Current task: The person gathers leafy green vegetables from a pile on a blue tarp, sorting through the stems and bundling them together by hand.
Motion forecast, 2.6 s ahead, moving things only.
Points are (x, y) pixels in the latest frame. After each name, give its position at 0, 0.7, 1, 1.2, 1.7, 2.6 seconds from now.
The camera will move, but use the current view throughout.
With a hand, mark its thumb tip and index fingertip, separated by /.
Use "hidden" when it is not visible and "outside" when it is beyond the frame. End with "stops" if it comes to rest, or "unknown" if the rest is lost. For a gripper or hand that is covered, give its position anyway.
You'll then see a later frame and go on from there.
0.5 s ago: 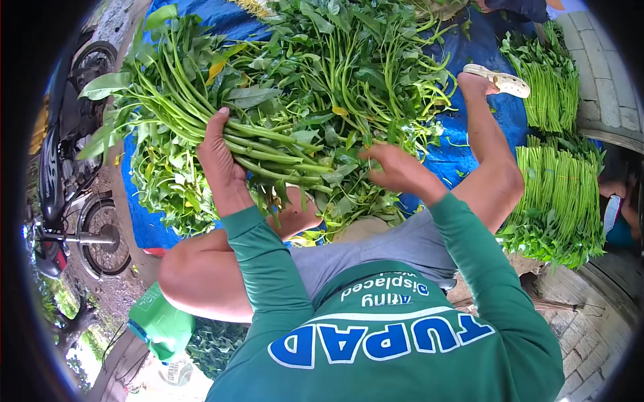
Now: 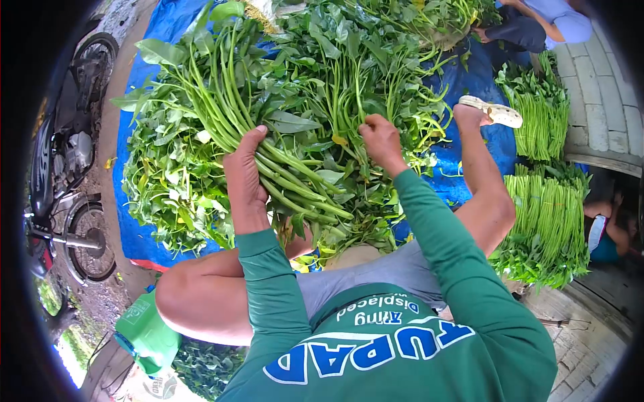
bunch of leafy green stems: (238, 133) (310, 144) (318, 151) (317, 158) (315, 164) (251, 145)
single leafy green stem: (359, 96) (449, 78) (345, 85) (327, 127) (322, 137) hidden
left hand: (258, 127)/(260, 130) (330, 152)/(330, 155) (334, 160)/(338, 162) (330, 162)/(337, 164) (336, 166)/(338, 170) (273, 138)/(272, 139)
right hand: (363, 124)/(364, 121) (441, 131)/(447, 117) (353, 141)/(352, 130) (340, 160)/(341, 160) (338, 172)/(337, 176) (336, 132)/(339, 136)

